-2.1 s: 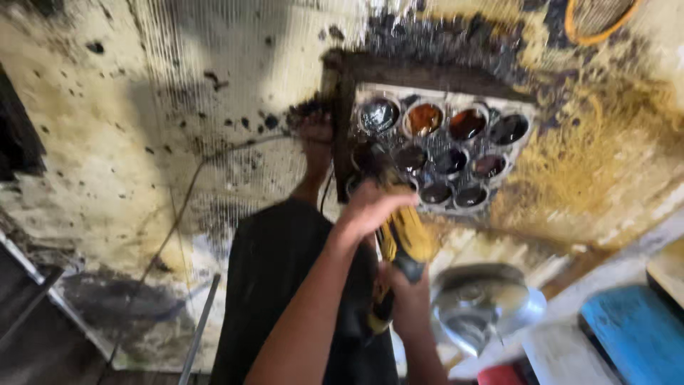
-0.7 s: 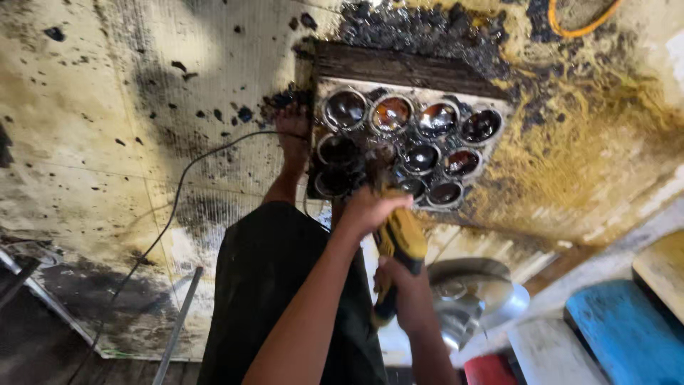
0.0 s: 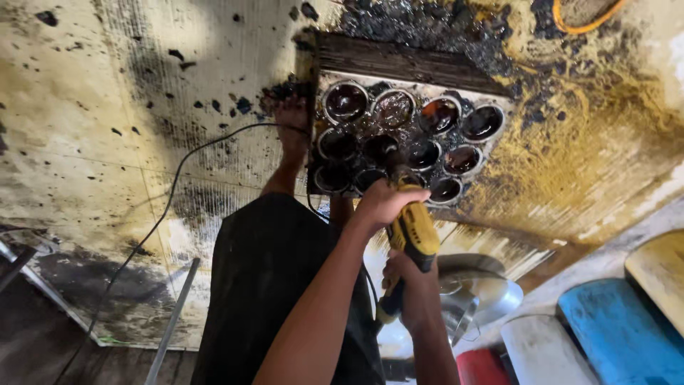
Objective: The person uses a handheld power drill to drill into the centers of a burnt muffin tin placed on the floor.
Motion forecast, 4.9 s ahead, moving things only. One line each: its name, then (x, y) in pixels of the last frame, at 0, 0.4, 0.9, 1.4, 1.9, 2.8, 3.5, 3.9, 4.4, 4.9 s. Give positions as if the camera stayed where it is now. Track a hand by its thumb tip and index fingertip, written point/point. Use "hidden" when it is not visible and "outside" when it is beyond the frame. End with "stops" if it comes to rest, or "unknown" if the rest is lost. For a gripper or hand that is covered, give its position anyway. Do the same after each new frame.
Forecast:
yellow and black corded power drill: (411, 229) (403, 225) (409, 225) (405, 228) (398, 230) (445, 234) (437, 225) (423, 231) (430, 229) (444, 241)
left hand: (422, 194)/(414, 198) (415, 190)/(411, 192) (417, 193)/(412, 198) (415, 196)/(402, 202) (410, 196)/(407, 201) (453, 200)/(442, 202) (447, 193)/(440, 197) (431, 193)/(426, 194) (438, 193)/(430, 197) (451, 207)/(437, 212)
right hand: (396, 256)/(396, 253) (394, 255)/(397, 248) (393, 253)/(395, 249) (394, 252)/(393, 253) (386, 259)/(391, 250) (429, 265)/(429, 261) (419, 255)/(422, 243) (409, 256)/(417, 240) (418, 255)/(419, 249) (429, 270)/(421, 269)

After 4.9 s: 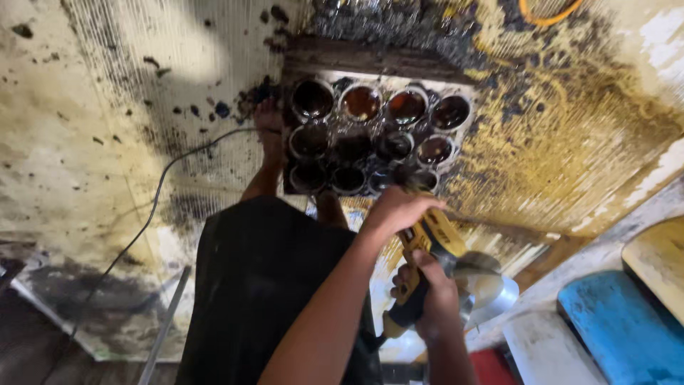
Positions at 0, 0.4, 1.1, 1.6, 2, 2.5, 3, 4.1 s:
yellow and black corded power drill: (432, 235) (400, 226) (417, 234) (461, 231) (468, 230) (475, 228) (483, 227) (471, 218)
left hand: (437, 201)/(425, 207) (409, 192)/(409, 197) (421, 199)/(410, 203) (472, 195)/(463, 197) (532, 168)/(521, 167) (522, 181)/(502, 183) (492, 193)/(476, 192) (476, 179)/(464, 179)
right hand: (417, 265)/(410, 265) (386, 258)/(396, 243) (404, 264)/(402, 259) (446, 258)/(446, 254) (485, 219)/(493, 206) (505, 198)/(503, 191) (466, 252)/(462, 245) (458, 247)/(455, 238)

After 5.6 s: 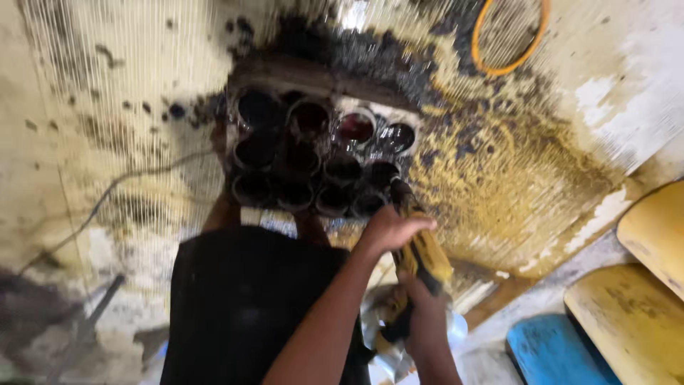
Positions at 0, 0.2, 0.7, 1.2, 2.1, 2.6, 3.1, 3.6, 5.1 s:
yellow and black corded power drill: (421, 255) (421, 239) (414, 239) (441, 207) (437, 214) (443, 214) (445, 209) (441, 215) (422, 231)
left hand: (424, 217)/(412, 225) (425, 210)/(414, 217) (420, 214)/(412, 217) (446, 179)/(436, 183) (443, 171)/(434, 183) (444, 179)/(438, 185) (447, 178)/(438, 187) (444, 180)/(436, 187) (425, 189)/(416, 198)
right hand: (406, 277)/(404, 276) (407, 270)/(403, 266) (399, 270)/(399, 268) (429, 247)/(423, 246) (424, 247)/(422, 244) (433, 251)/(435, 242) (431, 248)/(429, 241) (426, 246)/(424, 246) (432, 267)/(439, 228)

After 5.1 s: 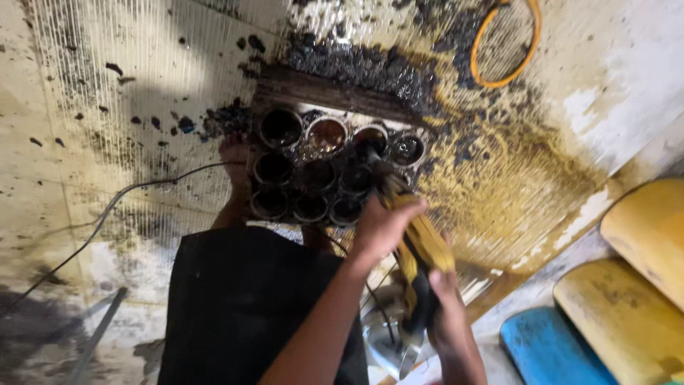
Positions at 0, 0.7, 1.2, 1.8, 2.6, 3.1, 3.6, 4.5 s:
yellow and black corded power drill: (419, 242) (411, 230) (420, 220) (412, 227) (409, 212) (419, 220) (416, 214) (428, 224)
left hand: (421, 204)/(413, 211) (414, 189)/(406, 199) (420, 182)/(411, 196) (413, 187)/(406, 198) (411, 180)/(404, 189) (419, 184)/(405, 199) (415, 179)/(405, 190) (425, 186)/(408, 202)
right hand: (429, 275)/(434, 238) (395, 261)/(395, 251) (406, 264)/(399, 255) (395, 263)/(400, 252) (398, 259)/(394, 255) (403, 255)/(398, 255) (406, 254)/(402, 256) (413, 261)/(407, 259)

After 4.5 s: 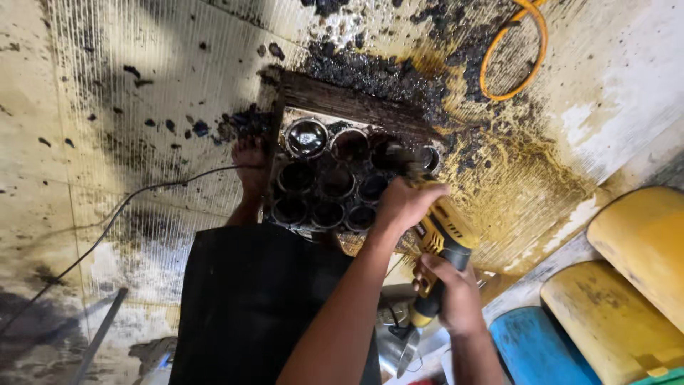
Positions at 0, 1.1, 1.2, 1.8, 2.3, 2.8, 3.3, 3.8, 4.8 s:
yellow and black corded power drill: (444, 226) (394, 217) (393, 209) (401, 212) (401, 209) (415, 207) (412, 202) (406, 210) (408, 207)
left hand: (442, 190)/(423, 204) (400, 174)/(387, 185) (398, 174)/(387, 185) (404, 180)/(388, 195) (403, 171)/(389, 189) (413, 166)/(395, 184) (408, 163)/(397, 179) (407, 171)/(398, 180) (412, 167)/(399, 185)
right hand: (429, 260)/(423, 258) (376, 238)/(376, 237) (382, 239)/(381, 235) (388, 243)/(383, 245) (387, 232)/(379, 235) (402, 232)/(397, 237) (403, 234)/(398, 241) (399, 243)/(393, 243) (400, 234)/(397, 235)

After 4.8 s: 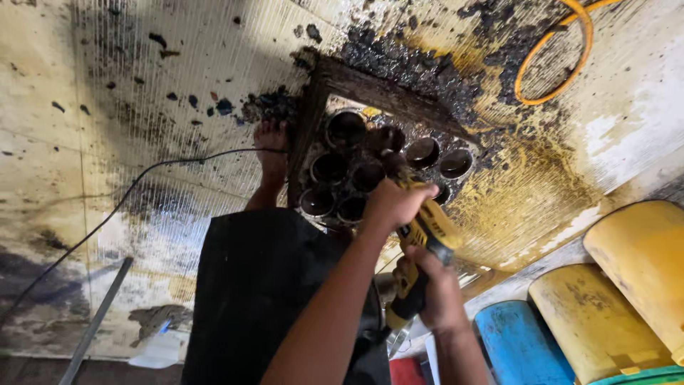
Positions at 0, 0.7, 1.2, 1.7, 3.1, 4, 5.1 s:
yellow and black corded power drill: (429, 228) (435, 241) (432, 229) (438, 229) (402, 207) (401, 212) (412, 220)
left hand: (437, 189)/(419, 203) (443, 204)/(424, 213) (437, 197)/(418, 209) (435, 190)/(426, 202) (401, 172)/(392, 184) (401, 172)/(391, 182) (410, 169)/(399, 185)
right hand: (420, 255)/(415, 255) (423, 265)/(412, 269) (420, 259)/(413, 261) (426, 252)/(418, 258) (383, 250)/(384, 242) (380, 252)/(380, 244) (395, 250)/(387, 249)

